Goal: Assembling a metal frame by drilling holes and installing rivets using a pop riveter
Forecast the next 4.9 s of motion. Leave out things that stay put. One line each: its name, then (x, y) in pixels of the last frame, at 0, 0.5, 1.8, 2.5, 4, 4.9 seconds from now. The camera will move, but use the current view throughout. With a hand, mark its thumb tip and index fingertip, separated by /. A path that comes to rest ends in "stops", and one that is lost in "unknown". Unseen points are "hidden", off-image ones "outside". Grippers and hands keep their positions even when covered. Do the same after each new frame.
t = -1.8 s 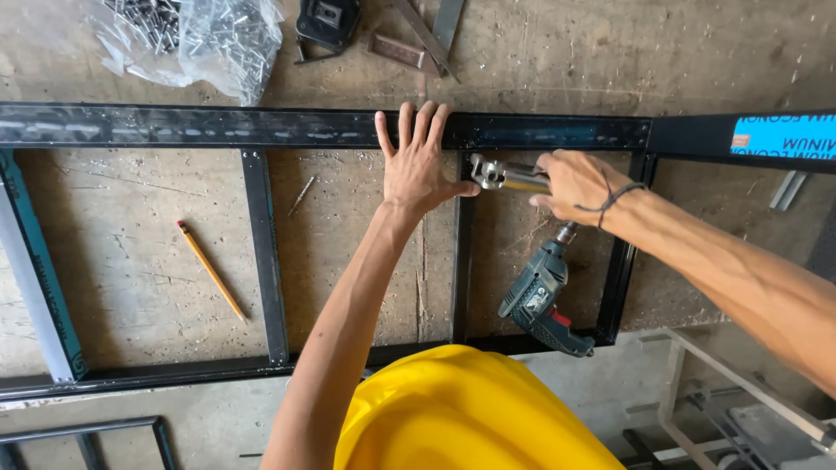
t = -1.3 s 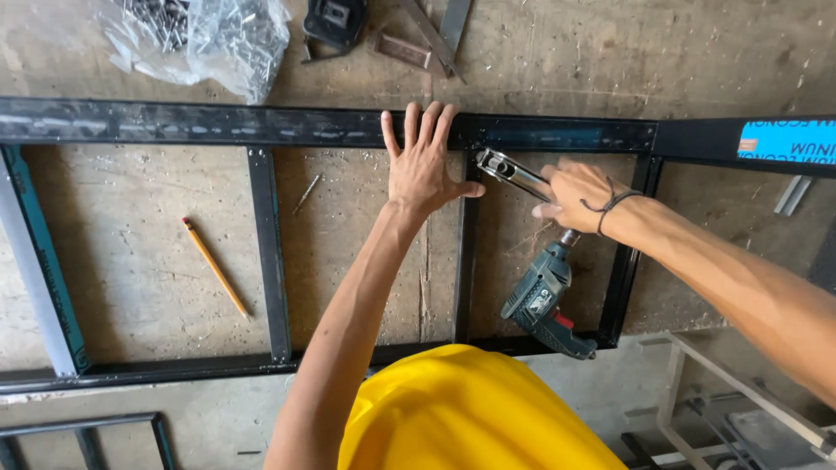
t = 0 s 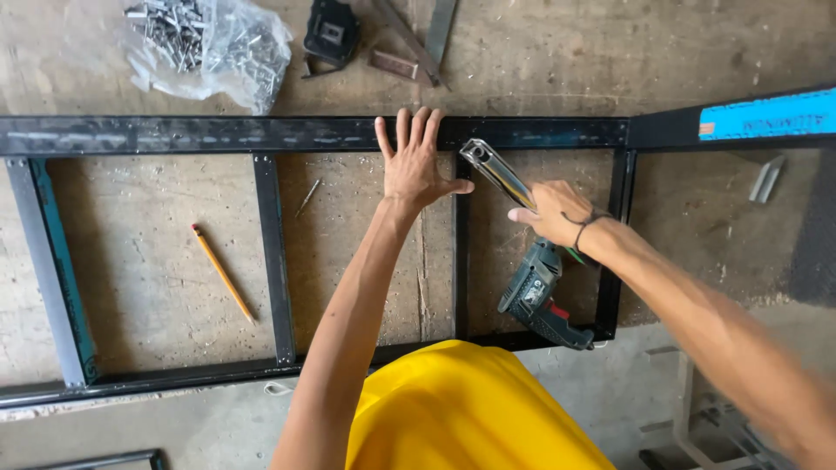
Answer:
pop riveter with green and black handles: (516, 191) (512, 186) (656, 261) stops
teal electric drill: (534, 285) (534, 285) (534, 285) (535, 275) (524, 426) (502, 412)
left hand: (470, 192)/(439, 110) (470, 193)/(438, 110) (460, 362)/(479, 315) (452, 359)/(474, 309) (447, 362)/(471, 313) (450, 355)/(472, 313)
right hand: (513, 216)/(539, 213) (499, 204)/(525, 199) (575, 300)/(608, 262) (499, 309)/(559, 265) outside/(540, 412) (502, 446)/(506, 382)

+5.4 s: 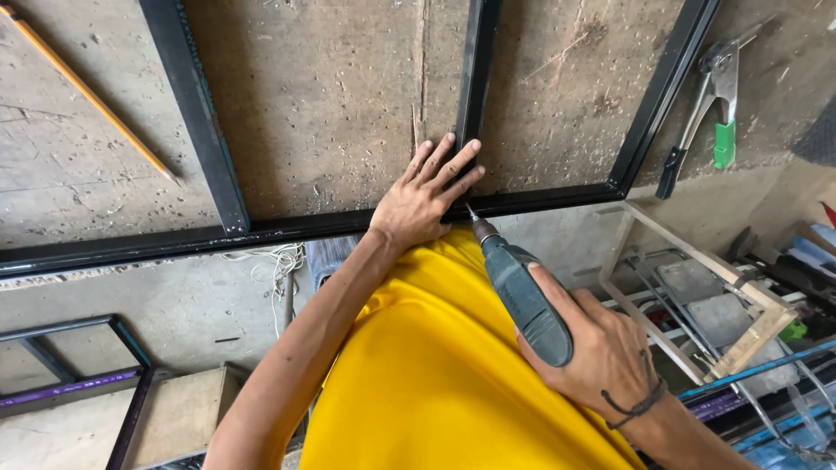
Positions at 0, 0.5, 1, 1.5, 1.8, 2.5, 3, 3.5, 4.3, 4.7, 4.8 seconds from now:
pop riveter with green and black handles: (711, 102) (711, 102) (711, 102) (711, 102) (711, 102) (711, 102) (711, 102) (711, 102) (731, 132) (685, 237) (655, 253)
teal electric drill: (525, 295) (531, 293) (538, 279) (548, 273) (545, 278) (544, 279) (654, 313) (616, 119) (614, 145) stops
left hand: (443, 221)/(483, 168) (445, 225)/(485, 167) (444, 218)/(484, 168) (449, 230)/(483, 169) (441, 209)/(484, 168) (448, 215)/(483, 168) (448, 223)/(485, 168) outside outside outside outside
right hand: (522, 333)/(533, 262) (533, 331)/(536, 256) (543, 320)/(541, 241) (550, 312)/(546, 234) (548, 316)/(541, 236) (540, 327)/(531, 240) (652, 382)/(657, 249) (553, 157)/(642, 105) (717, 143)/(724, 146) (674, 254)/(649, 264) (638, 261)/(629, 271)

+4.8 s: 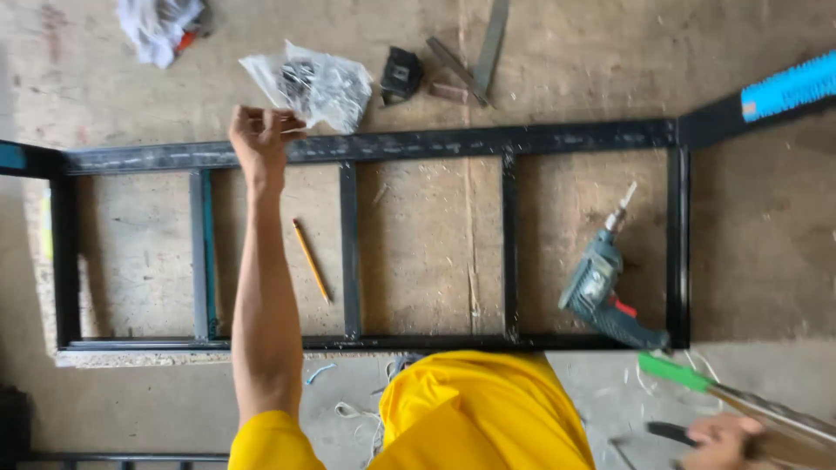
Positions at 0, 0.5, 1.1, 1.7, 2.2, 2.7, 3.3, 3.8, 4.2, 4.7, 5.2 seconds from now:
pop riveter with green and black handles: (755, 415) (683, 457) (673, 404) (620, 359) (594, 366) (567, 329) (555, 304) (591, 315) (577, 384) (572, 376) (576, 360)
small silver rivet: (294, 131) hidden hidden (584, 334) (560, 344) (527, 257) (529, 243) (551, 242) (523, 331) hidden hidden
left hand: (271, 110)/(272, 118) (399, 245)/(404, 241) (636, 349)/(662, 332) (579, 332)/(596, 311) (559, 337)/(553, 302) (574, 360)/(501, 259) (542, 317)/(515, 251) (582, 336)/(543, 239) (507, 350)/(531, 305) stops
right hand: (738, 425)/(738, 443) (659, 452)/(673, 459) (680, 426)/(641, 387) (623, 380)/(607, 383) (585, 388)/(591, 405) (527, 347)/(532, 358) (518, 332)/(526, 366) (546, 338)/(554, 332) (557, 390)/(587, 409) (549, 382)/(579, 400) (562, 381)/(583, 375)

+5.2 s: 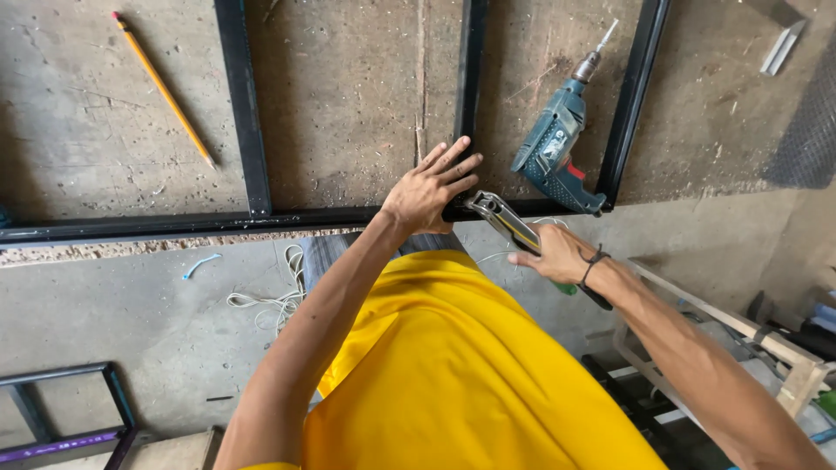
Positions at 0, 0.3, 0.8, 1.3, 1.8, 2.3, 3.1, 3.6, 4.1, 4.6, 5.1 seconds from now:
pop riveter with green and black handles: (522, 235) (512, 230) (526, 232) (515, 233) (524, 239) (510, 241) (514, 245) (578, 308) (673, 153) (662, 138) (662, 138)
teal electric drill: (554, 137) (554, 137) (554, 137) (554, 137) (554, 137) (554, 137) (554, 137) (554, 137) (554, 137) (551, 138) (603, 279)
left hand: (448, 225)/(479, 180) (446, 226)/(478, 181) (447, 225)/(478, 179) (446, 224)/(479, 180) (448, 227)/(477, 180) (448, 227)/(477, 181) (449, 225)/(479, 178) (448, 225)/(480, 177) (453, 228)/(486, 171) (454, 225)/(482, 168) (474, 222)/(482, 161)
right hand: (510, 257)/(528, 250) (508, 247)/(524, 243) (535, 261)/(538, 246) (512, 247)/(523, 234) (542, 264)/(536, 246) (497, 248)/(514, 244) (521, 275)/(524, 254) (573, 319)/(583, 335) (650, 163)/(660, 159) (524, 181)/(566, 116) (590, 314)/(624, 258)

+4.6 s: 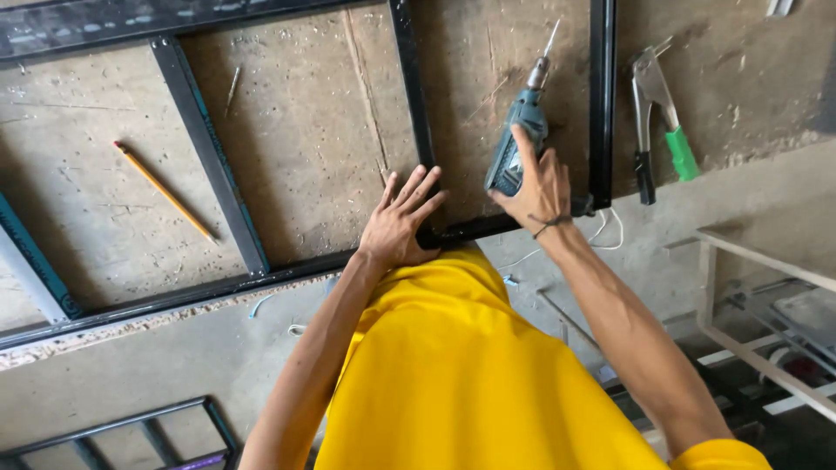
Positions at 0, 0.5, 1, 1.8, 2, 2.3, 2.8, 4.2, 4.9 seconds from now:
teal electric drill: (517, 146) (565, 296) (493, 311) (482, 303) (476, 298) (462, 294) (459, 295) (463, 273) (470, 271)
left hand: (435, 250)/(448, 192) (449, 246)/(444, 188) (444, 240)/(435, 194) (444, 239)/(436, 195) (444, 255)/(435, 195) (439, 247)/(435, 195) (441, 249)/(436, 195) (428, 230)/(437, 193) (420, 228)/(439, 194)
right hand: (498, 195)/(520, 126) (547, 337)/(581, 272) (489, 348)/(502, 286) (479, 340)/(489, 273) (475, 336)/(481, 264) (456, 326)/(460, 255) (458, 328)/(453, 257) (465, 308)/(450, 240) (471, 306)/(446, 244)

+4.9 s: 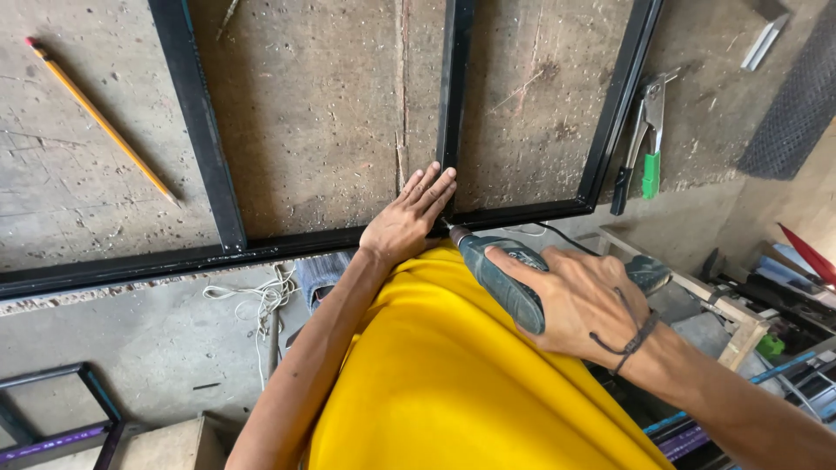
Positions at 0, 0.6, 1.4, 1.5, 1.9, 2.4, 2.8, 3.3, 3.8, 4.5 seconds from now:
teal electric drill: (504, 277) (501, 274) (632, 46) (627, 33) (608, 4) outside outside outside outside outside
left hand: (426, 215)/(455, 184) (439, 230)/(454, 183) (469, 12)/outside outside outside outside outside (470, 20)/outside stops
right hand: (510, 316)/(485, 247) (514, 313)/(482, 243) (621, 90)/(656, 10) (615, 77)/outside (597, 55)/outside (593, 48)/outside (591, 48)/outside (583, 38)/outside outside outside

